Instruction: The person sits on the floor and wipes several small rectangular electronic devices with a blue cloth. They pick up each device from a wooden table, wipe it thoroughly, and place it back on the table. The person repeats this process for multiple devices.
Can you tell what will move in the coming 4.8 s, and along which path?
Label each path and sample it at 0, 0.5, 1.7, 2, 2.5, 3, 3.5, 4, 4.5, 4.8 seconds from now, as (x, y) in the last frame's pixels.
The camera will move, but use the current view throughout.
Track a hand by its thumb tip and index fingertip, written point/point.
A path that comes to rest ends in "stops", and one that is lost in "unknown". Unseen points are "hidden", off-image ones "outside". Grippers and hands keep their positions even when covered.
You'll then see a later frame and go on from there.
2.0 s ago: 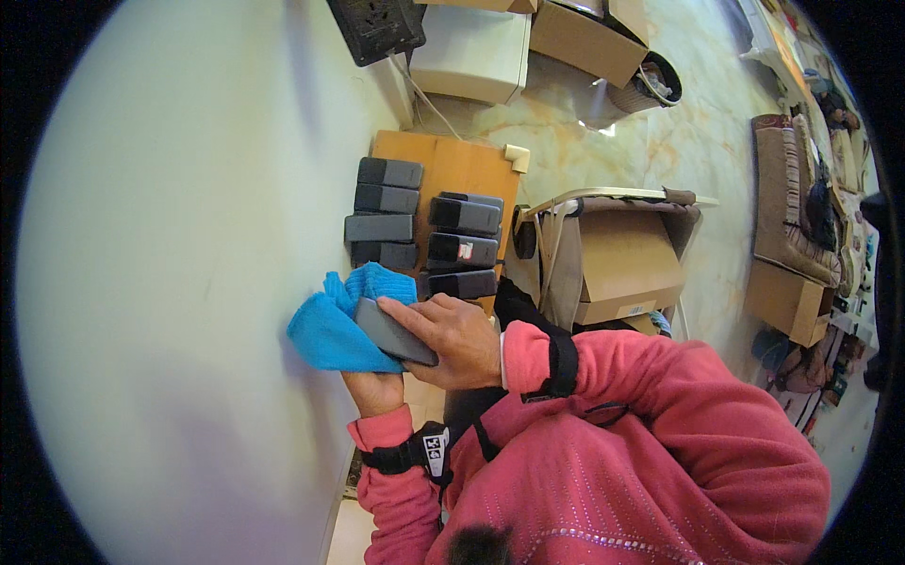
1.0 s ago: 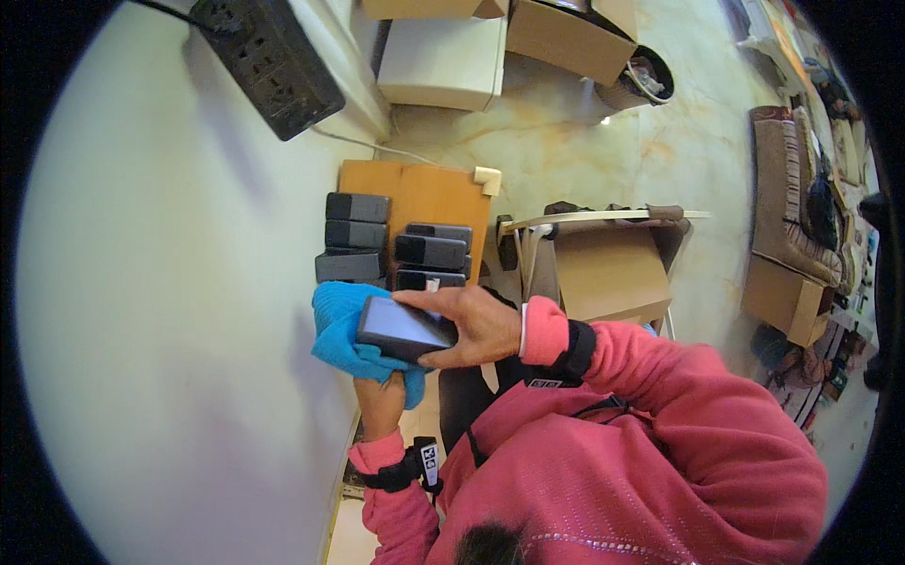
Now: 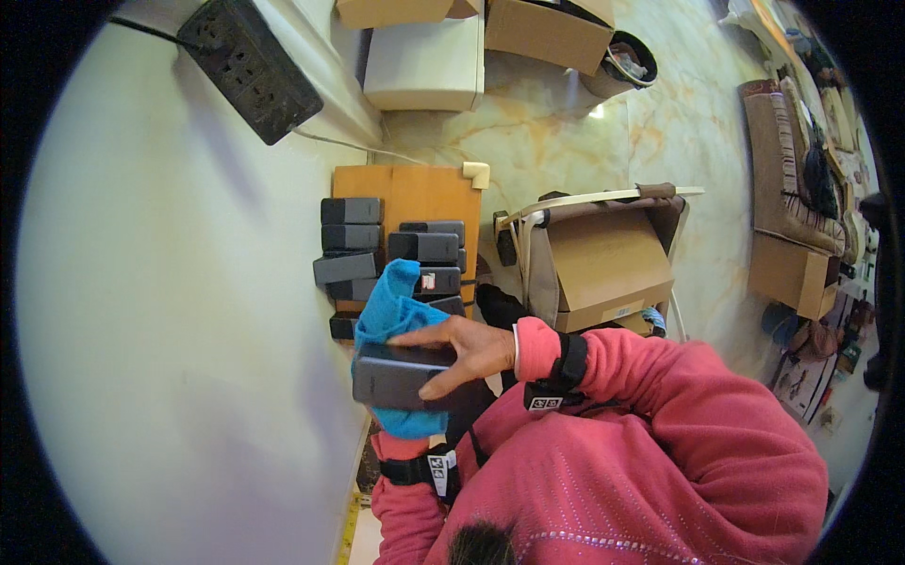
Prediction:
blue cloth: (393, 311) (475, 345) (424, 362) (417, 373) (412, 393) (403, 398) (384, 400) (321, 357) (346, 321) (345, 350)
gray power bank: (410, 379) (421, 239) (412, 196) (415, 197) (422, 201) (430, 203) stops
gray power bank: (345, 268) (345, 268) (345, 268) (345, 268) (345, 268) (345, 268) (335, 270) (372, 361) (379, 388) (378, 403)
left hand: (361, 360)/(390, 327) (435, 324)/(460, 312) (392, 356)/(410, 347) (386, 368)/(402, 359) (380, 389)/(398, 376) (369, 400)/(387, 383) (350, 400)/(366, 383) (342, 367)/(340, 348) (306, 338)/(338, 322) (323, 360)/(352, 354)
right hand: (428, 397)/(393, 347) (432, 274)/(423, 214) (428, 214)/(418, 184) (437, 215)/(423, 185) (443, 212)/(431, 189) (358, 276)/(343, 250) (355, 286)/(345, 250) (374, 357)/(359, 340) (389, 350)/(371, 362) (384, 368)/(366, 388)

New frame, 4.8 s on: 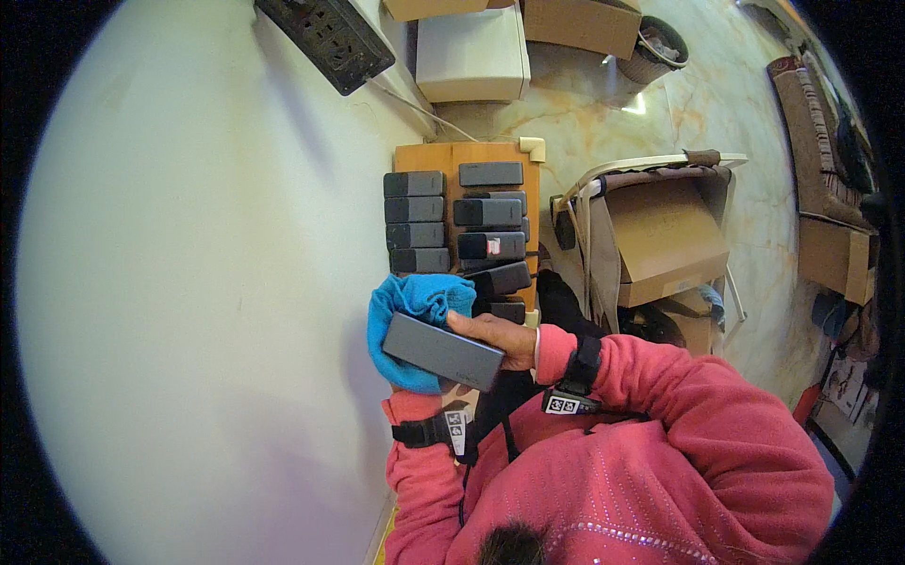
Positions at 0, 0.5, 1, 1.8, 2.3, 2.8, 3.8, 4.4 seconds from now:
blue cloth: (410, 301) (424, 306) (454, 321) (382, 362) (431, 340) (349, 382) (472, 433) (407, 340)
gray power bank: (443, 352) (438, 361) (428, 394) (423, 402) (389, 458) (382, 443) (419, 385) (483, 372)
left hand: (386, 312)/(417, 305) (379, 326)/(427, 299) (404, 364)/(435, 338) (374, 386)/(385, 363) (409, 411)/(424, 379) (341, 416)/(360, 364) (384, 377)/(417, 339) (447, 346)/(450, 336)
right hand: (451, 314)/(429, 344) (453, 392)/(446, 333) (448, 417)/(422, 355) (427, 428)/(423, 365) (426, 459)/(365, 425) (424, 408)/(355, 422) (386, 354)/(377, 292) (406, 288)/(423, 293)

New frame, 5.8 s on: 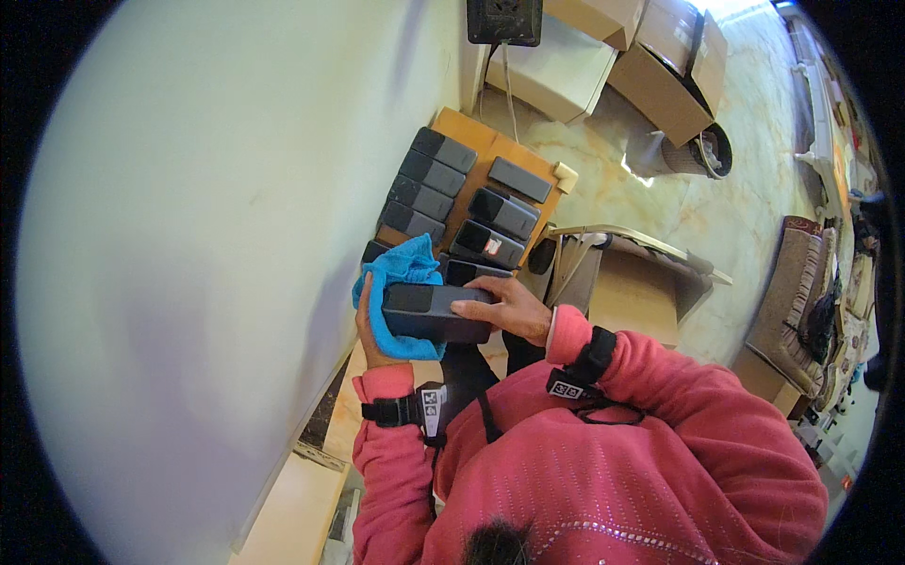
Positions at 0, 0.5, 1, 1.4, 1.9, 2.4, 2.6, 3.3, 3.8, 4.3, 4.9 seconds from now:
blue cloth: (399, 271) (393, 282) (394, 311) (418, 269) (432, 276) (454, 273) (470, 361) (454, 247) (480, 325) (473, 286) (421, 435)
gray power bank: (437, 312) (437, 311) (435, 300) (439, 327) (435, 318) (446, 312) (456, 300) (475, 288) (461, 249) (447, 312) (445, 395)
left hand: (379, 285)/(389, 269) (380, 291)/(411, 270) (399, 304)/(416, 290) (382, 298)/(407, 281) (397, 310)/(423, 290) (415, 304)/(447, 280) (447, 313)/(467, 296) (416, 266)/(447, 254) (448, 266)/(475, 250) (399, 287)/(421, 283) (407, 366)/(437, 371)
right hand: (455, 307)/(459, 300) (441, 332)/(440, 292) (437, 322)/(440, 279) (452, 354)/(445, 305) (446, 359)/(459, 298) (452, 351)/(474, 297) (456, 337)/(480, 290) (493, 322)/(505, 278) (458, 287)/(493, 261) (434, 345)/(473, 326) (436, 397)/(470, 378)

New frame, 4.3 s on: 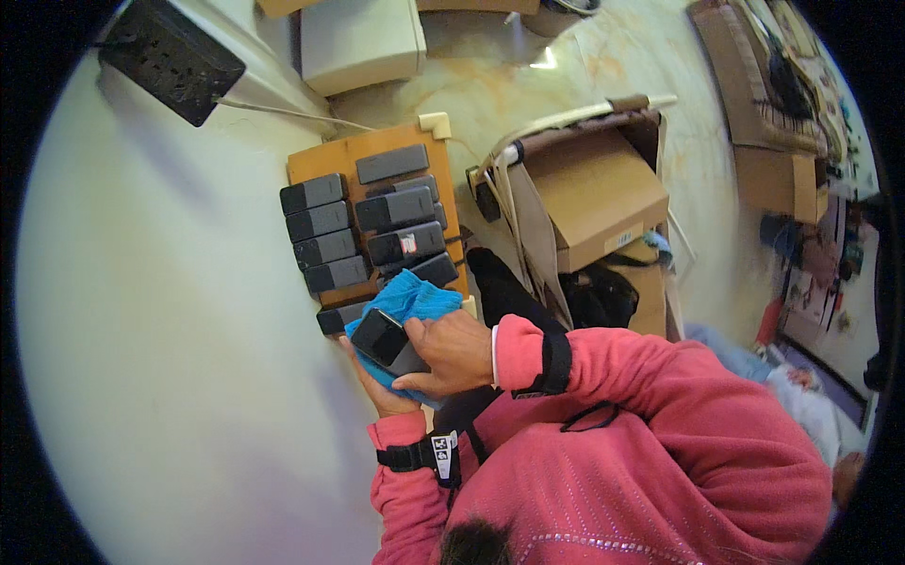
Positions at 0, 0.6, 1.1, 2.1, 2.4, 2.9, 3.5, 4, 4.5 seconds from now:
blue cloth: (410, 298) (470, 446) (491, 445) (529, 431) (582, 461) (610, 460) (619, 450) (675, 424) (729, 364)
gray power bank: (392, 347) (457, 408) (486, 401) (520, 459) (543, 471) (572, 484) (621, 466) (689, 432) (731, 376)
left hand: (344, 350)/(365, 329) (415, 398)/(445, 383) (451, 403)/(471, 390) (536, 462)/(528, 443) (573, 484)/(570, 464) (602, 473)/(600, 464) (622, 452)/(621, 449) (677, 431)/(678, 423) (729, 364)/(733, 357)
right hand: (399, 386)/(428, 340) (447, 416)/(472, 376) (481, 373)/(482, 357) (533, 431)/(527, 424) (560, 460)/(549, 455) (594, 459)/(583, 453) (638, 447)/(630, 441) (686, 438)/(694, 421) (725, 384)/(739, 365)

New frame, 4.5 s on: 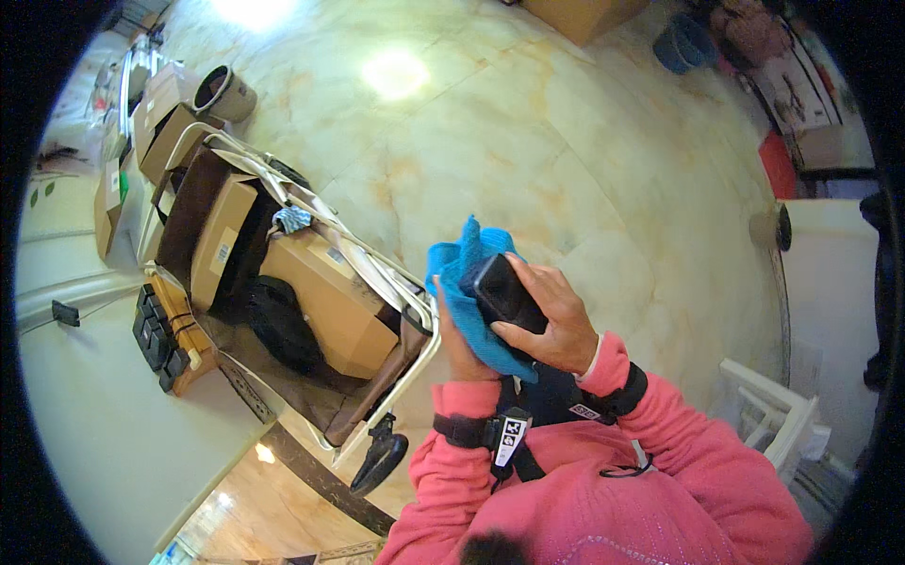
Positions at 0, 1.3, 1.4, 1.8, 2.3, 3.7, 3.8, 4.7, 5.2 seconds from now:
blue cloth: (460, 275) hidden hidden hidden hidden hidden hidden (141, 119) (109, 168)
gray power bank: (506, 297) (221, 69) (205, 75) (174, 75) (161, 60) (156, 50) (154, 50) (116, 115) (108, 148)
right hand: (498, 330)/(515, 254) (237, 73)/(212, 62) (219, 77)/(196, 70) (186, 69)/(164, 79) (173, 51)/(153, 69) (164, 33)/(148, 66) (164, 34)/(146, 67) (120, 100)/(112, 129) (109, 140)/(105, 160)

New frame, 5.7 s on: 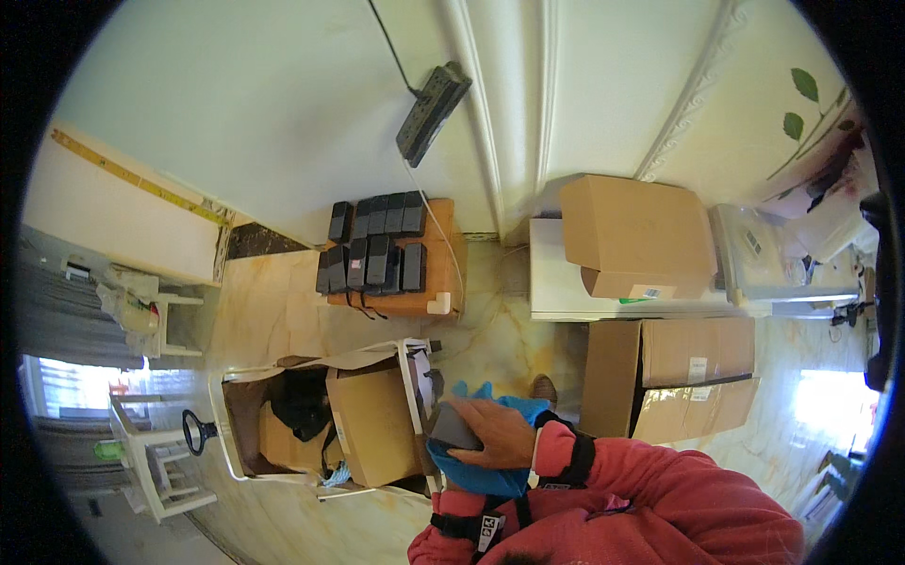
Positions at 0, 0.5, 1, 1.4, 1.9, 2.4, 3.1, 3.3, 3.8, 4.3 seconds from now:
blue cloth: (481, 473) (408, 381) (378, 345) (380, 327) (413, 335) (419, 341) (410, 351) (417, 344) (426, 336) (424, 349)
gray power bank: (455, 428) (419, 380) (390, 355) (396, 356) (438, 367) (450, 351) (440, 352) (444, 342) (455, 328) (447, 328)
left hand: (444, 435)/(462, 413) (393, 370)/(407, 353) (360, 345)/(380, 330) (369, 339)/(387, 331) (412, 333)/(419, 329) (409, 353)/(430, 347) (410, 350)/(419, 351) (426, 347)/(433, 348) (430, 328)/(443, 334) (438, 346)/(441, 347)
right hand: (456, 453)/(452, 398) (422, 405)/(420, 351) (387, 375)/(395, 332) (387, 350)/(392, 348) (426, 356)/(429, 362) (454, 334)/(443, 349) (452, 338)/(436, 352) (452, 326)/(441, 339) (448, 342)/(473, 318) (441, 333)/(468, 325)

